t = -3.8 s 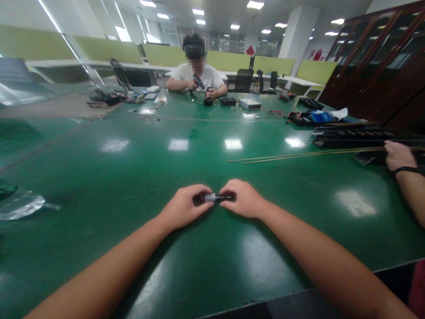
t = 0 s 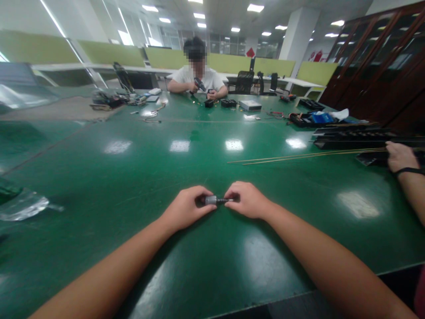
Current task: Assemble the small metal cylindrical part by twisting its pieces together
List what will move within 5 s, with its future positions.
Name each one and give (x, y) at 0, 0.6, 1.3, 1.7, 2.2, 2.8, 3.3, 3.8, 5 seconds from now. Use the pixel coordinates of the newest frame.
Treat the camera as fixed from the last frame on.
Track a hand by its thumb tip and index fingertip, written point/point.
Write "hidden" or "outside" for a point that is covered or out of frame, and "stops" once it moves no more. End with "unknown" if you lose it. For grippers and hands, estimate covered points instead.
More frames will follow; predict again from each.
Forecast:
right hand: (227, 204)/(227, 202) (228, 204)/(228, 202) (231, 204)/(230, 202) (232, 204)/(232, 202) (234, 204)/(233, 201) (236, 204)/(235, 201) (244, 200)/(243, 197) (221, 204)/(221, 202) (221, 209)/(219, 199)

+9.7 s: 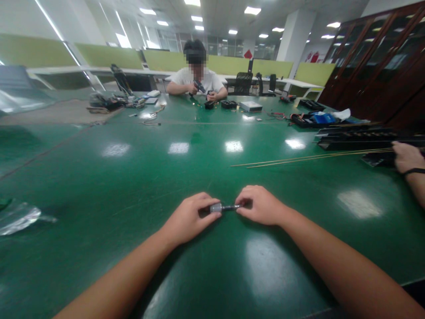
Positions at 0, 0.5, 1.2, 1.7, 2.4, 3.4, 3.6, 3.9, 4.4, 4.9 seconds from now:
right hand: (239, 210)/(236, 209) (248, 208)/(245, 207) (226, 214)/(224, 209) (229, 216)/(228, 206) (230, 216)/(228, 207) (229, 214)/(227, 211) (230, 214)/(228, 211) (230, 214)/(228, 212) stops

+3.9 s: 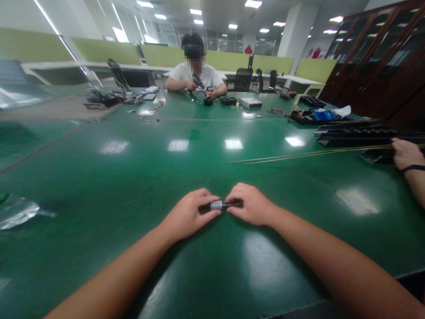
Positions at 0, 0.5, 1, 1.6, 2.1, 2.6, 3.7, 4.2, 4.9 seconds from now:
right hand: (228, 210)/(226, 207) (229, 209)/(226, 207) (231, 209)/(228, 207) (231, 209)/(230, 206) (234, 208)/(233, 205) (238, 206)/(237, 204) (228, 213)/(225, 199) (229, 212)/(226, 201) (226, 208)/(225, 205)

